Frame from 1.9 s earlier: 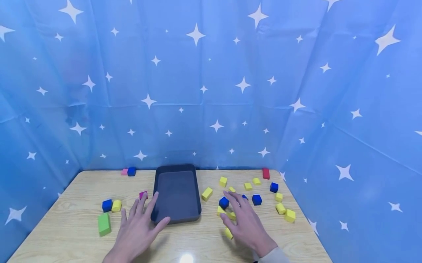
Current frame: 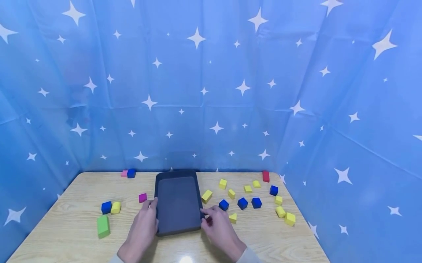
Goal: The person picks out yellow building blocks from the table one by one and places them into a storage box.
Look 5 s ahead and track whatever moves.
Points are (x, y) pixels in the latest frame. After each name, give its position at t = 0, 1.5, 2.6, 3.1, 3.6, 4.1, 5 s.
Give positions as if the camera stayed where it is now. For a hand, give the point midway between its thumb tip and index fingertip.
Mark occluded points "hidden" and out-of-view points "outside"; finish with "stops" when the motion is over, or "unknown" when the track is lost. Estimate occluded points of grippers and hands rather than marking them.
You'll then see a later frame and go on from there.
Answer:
dark gray storage tray: (178, 202) (180, 215) stops
yellow cylinder block: (229, 235) (229, 235) (229, 235) (228, 234) (228, 236) (227, 235) (219, 222)
right hand: (206, 216) (209, 241) (229, 222) (227, 239) (228, 243) (228, 241) (220, 227)

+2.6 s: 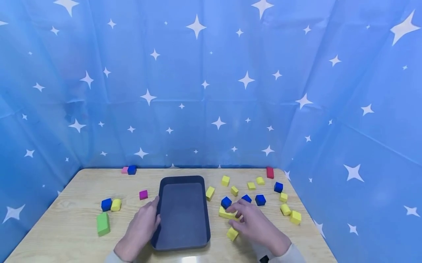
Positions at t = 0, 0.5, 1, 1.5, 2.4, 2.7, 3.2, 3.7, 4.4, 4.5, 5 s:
yellow cylinder block: (232, 234) (231, 233) (230, 235) (229, 234) (221, 221) (214, 214) (194, 207) (183, 208) (185, 216) stops
right hand: (231, 221) (229, 238) (230, 243) (231, 240) (223, 226) (215, 219) (197, 212) (186, 213) (187, 213) (188, 212) (195, 207)

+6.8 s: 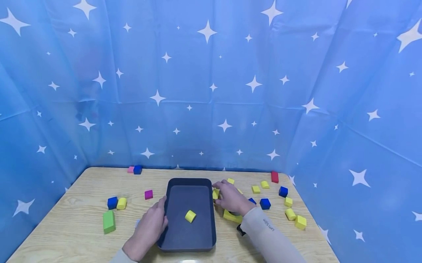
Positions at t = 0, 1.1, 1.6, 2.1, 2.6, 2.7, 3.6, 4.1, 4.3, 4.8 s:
yellow rectangular block: (216, 194) (217, 193) (218, 195) (220, 195) (209, 202) (207, 205) (204, 214) (205, 216) (208, 218) (208, 218)
right hand: (218, 194) (220, 194) (223, 194) (224, 195) (213, 201) (211, 204) (206, 215) (207, 215) (207, 213) (212, 208)

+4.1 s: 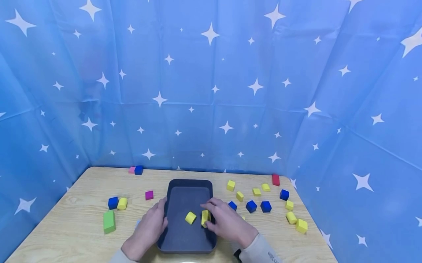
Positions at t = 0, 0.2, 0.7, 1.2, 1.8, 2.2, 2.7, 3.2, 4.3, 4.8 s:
yellow arch block: (243, 218) (243, 218) (243, 218) (243, 218) (243, 218) (243, 218) (235, 220) stops
right hand: (207, 216) (207, 215) (213, 210) (227, 205) (236, 209) (237, 214) (238, 219) stops

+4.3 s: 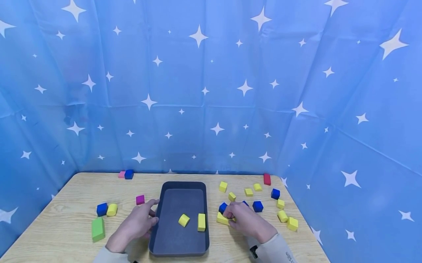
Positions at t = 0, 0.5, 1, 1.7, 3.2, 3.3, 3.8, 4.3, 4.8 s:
yellow arch block: (225, 221) (225, 219) (223, 214) (213, 201) (190, 205) (190, 206) stops
right hand: (231, 221) (231, 220) (230, 215) (220, 203) (195, 206) (195, 207) (196, 208) (198, 205) (202, 199)

